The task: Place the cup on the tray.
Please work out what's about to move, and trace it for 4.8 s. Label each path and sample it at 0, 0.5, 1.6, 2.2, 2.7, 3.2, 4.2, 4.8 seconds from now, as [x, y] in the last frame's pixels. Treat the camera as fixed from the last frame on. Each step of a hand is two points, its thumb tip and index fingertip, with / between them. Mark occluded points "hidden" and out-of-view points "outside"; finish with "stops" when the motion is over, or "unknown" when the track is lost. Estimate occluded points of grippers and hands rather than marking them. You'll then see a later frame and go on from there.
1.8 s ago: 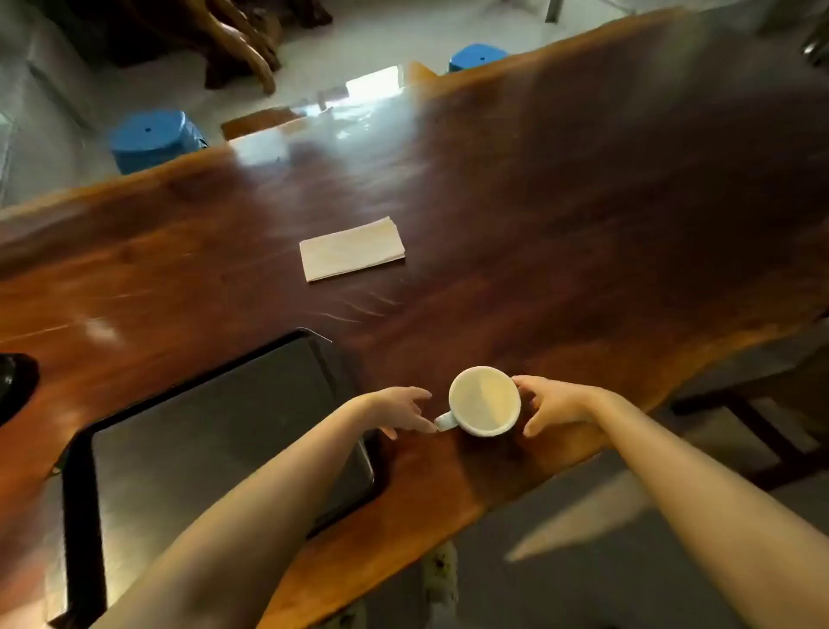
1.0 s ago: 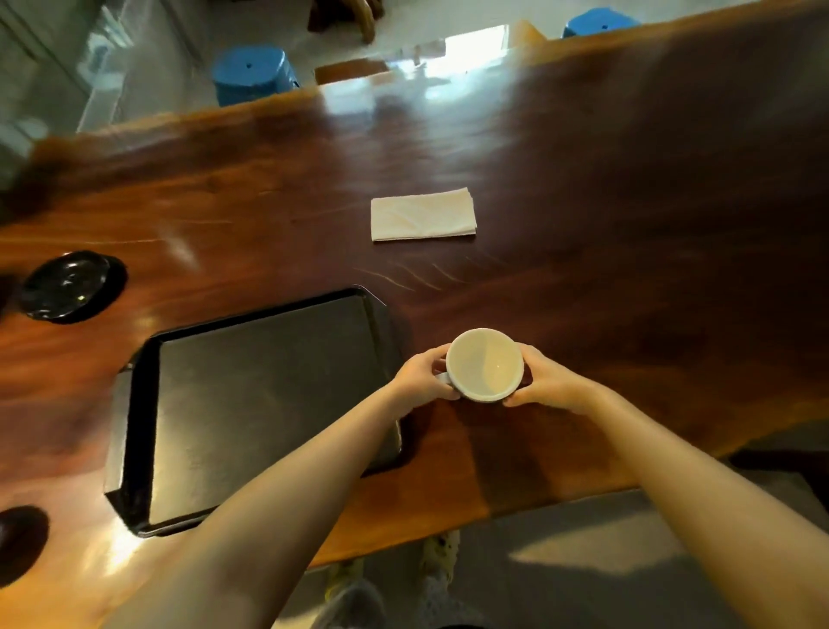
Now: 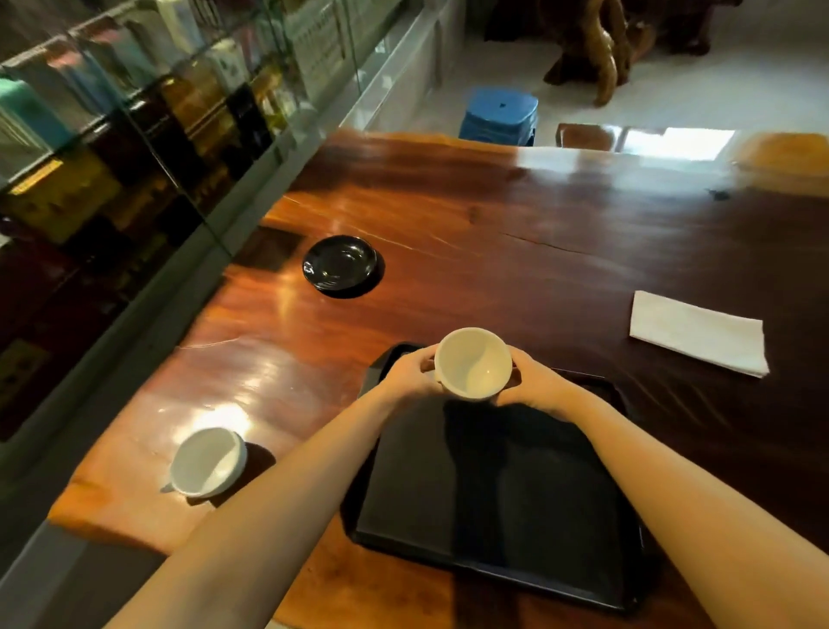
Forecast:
wide white cup: [473, 363] [456, 372] stops
smaller white cup: [207, 463] [207, 463] [207, 463] [207, 463] [207, 463] [208, 455] [342, 400] [583, 428]
left hand: [456, 392]/[454, 348] [427, 396]/[437, 356] [413, 398]/[401, 364] [261, 469]/[265, 459] [146, 521]/[141, 489] [191, 491]/[193, 443] [318, 431]/[334, 374] [567, 456]/[564, 393]
right hand: [490, 408]/[483, 350] [471, 408]/[469, 358] [492, 423]/[500, 383] [366, 450]/[377, 427] [268, 474]/[263, 426] [228, 485]/[211, 433] [351, 446]/[358, 372] [588, 479]/[593, 397]

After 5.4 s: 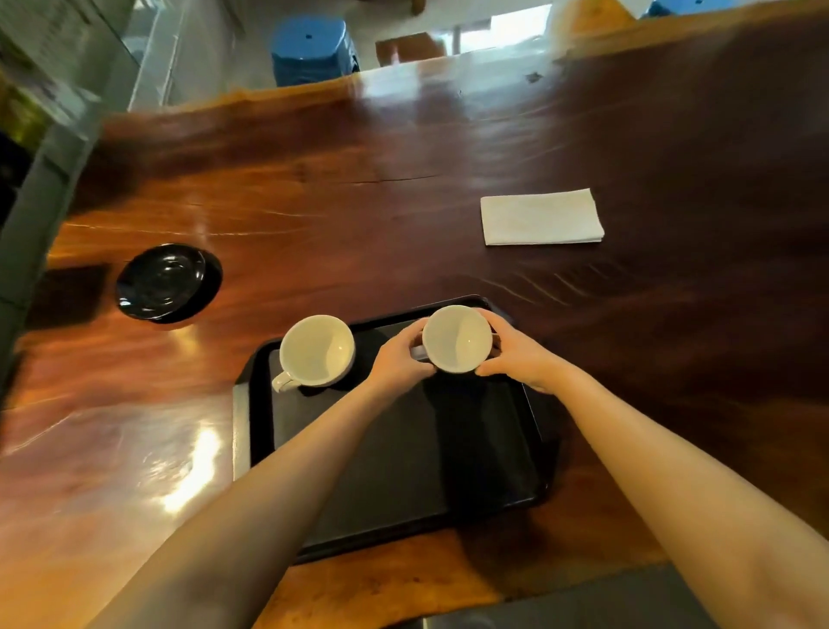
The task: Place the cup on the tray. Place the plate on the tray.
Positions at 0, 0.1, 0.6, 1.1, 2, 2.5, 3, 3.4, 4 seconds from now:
small black plate: [161, 281] [161, 281] [161, 281] [161, 281] [161, 281] [161, 281] [158, 281] [165, 281] [199, 254]
left hand: [439, 369]/[438, 320] [436, 368]/[436, 320] [437, 357]/[429, 315] [434, 360]/[424, 316] [258, 341]/[260, 334] [95, 338]/[107, 337] [119, 304]/[114, 304] [130, 306]/[124, 292] [161, 282]/[160, 263]
right hand: [476, 376]/[465, 313] [474, 373]/[466, 312] [469, 362]/[464, 304] [478, 357]/[477, 311] [376, 310]/[361, 278] [200, 309]/[201, 290] [195, 276]/[207, 259] [211, 272]/[210, 267] [253, 244]/[236, 242]

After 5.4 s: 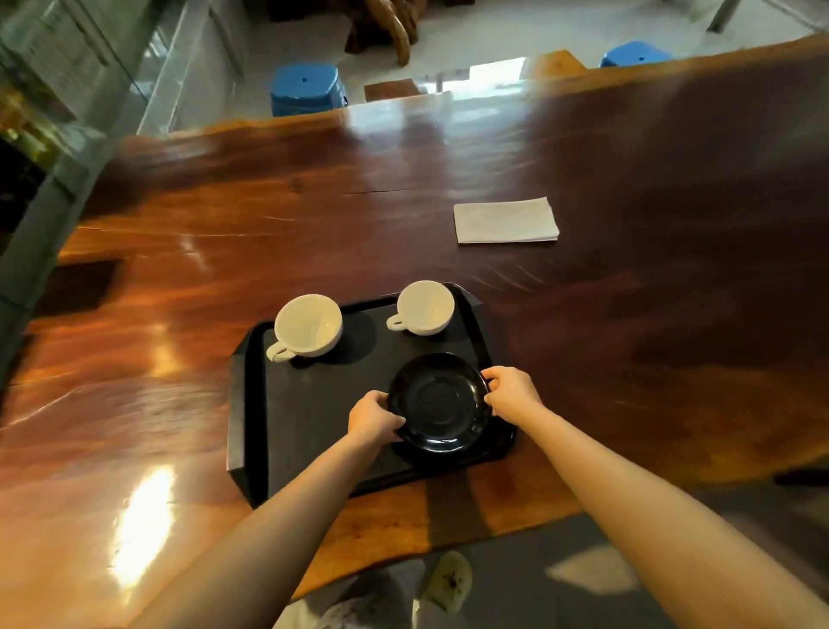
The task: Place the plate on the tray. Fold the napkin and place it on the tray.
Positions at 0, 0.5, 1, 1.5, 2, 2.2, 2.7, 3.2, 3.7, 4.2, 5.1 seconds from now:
small black plate: [440, 402] [442, 401] [442, 398] [435, 385] stops
white napkin: [505, 222] [505, 222] [505, 222] [505, 222] [505, 222] [505, 222] [505, 222] [503, 230] [508, 234] [511, 236] [513, 243]
left hand: [402, 424]/[395, 404] [407, 420]/[398, 400] [405, 416]/[395, 399] [407, 362]/[407, 375] [435, 281]/[432, 281] [436, 270]/[434, 274] [465, 221]/[462, 211] [471, 228]/[465, 209] [473, 221]/[448, 199] [499, 219]/[499, 216] [500, 206]/[504, 199]
right hand: [496, 396]/[478, 379] [504, 387]/[485, 381] [495, 397]/[485, 370] [506, 358]/[505, 354] [513, 296]/[512, 298] [510, 280]/[509, 282] [509, 216]/[510, 205] [492, 225]/[490, 203] [517, 236]/[530, 221] [510, 252]/[533, 225] [531, 249]/[522, 229]

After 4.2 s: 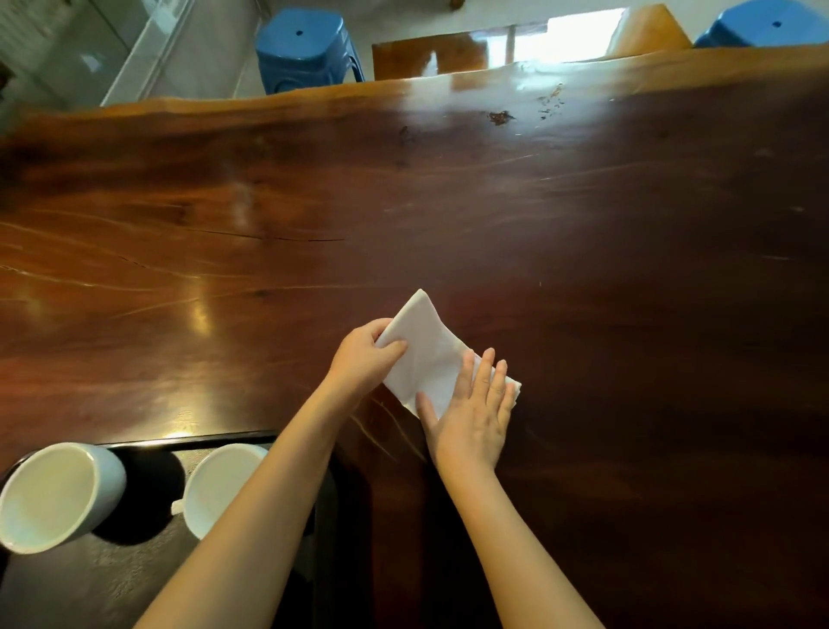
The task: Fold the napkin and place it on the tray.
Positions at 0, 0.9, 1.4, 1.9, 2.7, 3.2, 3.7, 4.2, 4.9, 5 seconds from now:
white napkin: [433, 358] [434, 370] [455, 392] [448, 404] [455, 404] [450, 417] [468, 393] [453, 452] [435, 446] [421, 456]
left hand: [405, 340]/[411, 331] [407, 323]/[423, 305] [436, 424]/[456, 387] [440, 459]/[421, 417] [441, 398]/[422, 357] [463, 368]/[450, 361] [457, 372]/[457, 354] [442, 388]/[453, 394] [396, 379]/[399, 420] [372, 381]/[376, 430]
right hand: [423, 387]/[474, 343] [461, 384]/[459, 342] [485, 359]/[477, 355] [495, 395]/[489, 376] [457, 419]/[462, 357] [455, 433]/[466, 354] [489, 365]/[493, 373] [452, 389]/[474, 419] [476, 378]/[466, 414] [466, 386]/[461, 437]

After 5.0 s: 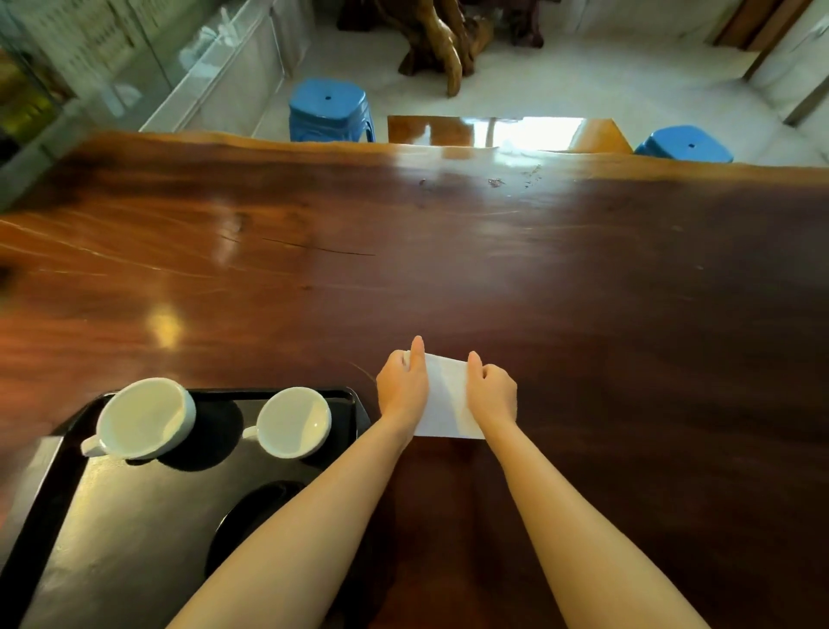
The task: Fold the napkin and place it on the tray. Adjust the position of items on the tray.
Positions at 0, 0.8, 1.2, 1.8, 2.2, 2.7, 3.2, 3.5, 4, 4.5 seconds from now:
small black plate: [246, 517] [246, 517] [246, 517] [246, 517] [246, 517] [278, 552] [260, 548] stops
white napkin: [447, 396] [69, 540] [108, 570] [120, 564] [117, 556] stops
left hand: [416, 339]/[419, 371] [24, 464]/[57, 489] [73, 543]/[81, 511] [91, 544]/[91, 507] [87, 538]/[89, 496] [222, 600]/[227, 570] [190, 587]/[199, 558] [212, 496]/[218, 449] [232, 459]/[232, 418] [103, 469]/[87, 423]
right hand: [478, 353]/[474, 388] [132, 457]/[156, 478] [173, 514]/[197, 524] [168, 540]/[203, 499] [155, 542]/[192, 496] [319, 535]/[336, 501] [306, 526]/[328, 491] [302, 471]/[350, 415] [265, 461]/[309, 416] [265, 475]/[320, 423]

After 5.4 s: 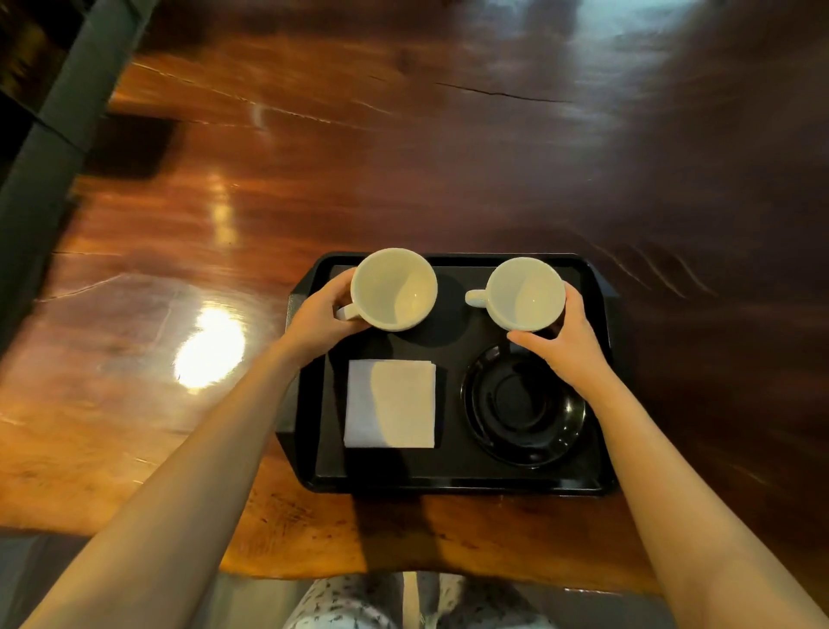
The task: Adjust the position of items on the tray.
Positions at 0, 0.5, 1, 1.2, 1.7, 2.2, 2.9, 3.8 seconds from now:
small black plate: [522, 403] [522, 403] [522, 403] [522, 403] [522, 403] [519, 409] [518, 416] [509, 414]
left hand: [378, 320]/[374, 269] [378, 324]/[381, 274] [374, 316]/[388, 268] [374, 315]/[391, 267] [329, 317]/[341, 276] [464, 433]/[454, 407] [392, 398]/[389, 364] [412, 424]/[391, 370]
right hand: [509, 332]/[549, 275] [509, 343]/[548, 283] [510, 344]/[545, 280] [510, 344]/[545, 280] [509, 342]/[545, 280] [570, 367]/[556, 356] [530, 401]/[574, 353] [490, 462]/[556, 378]

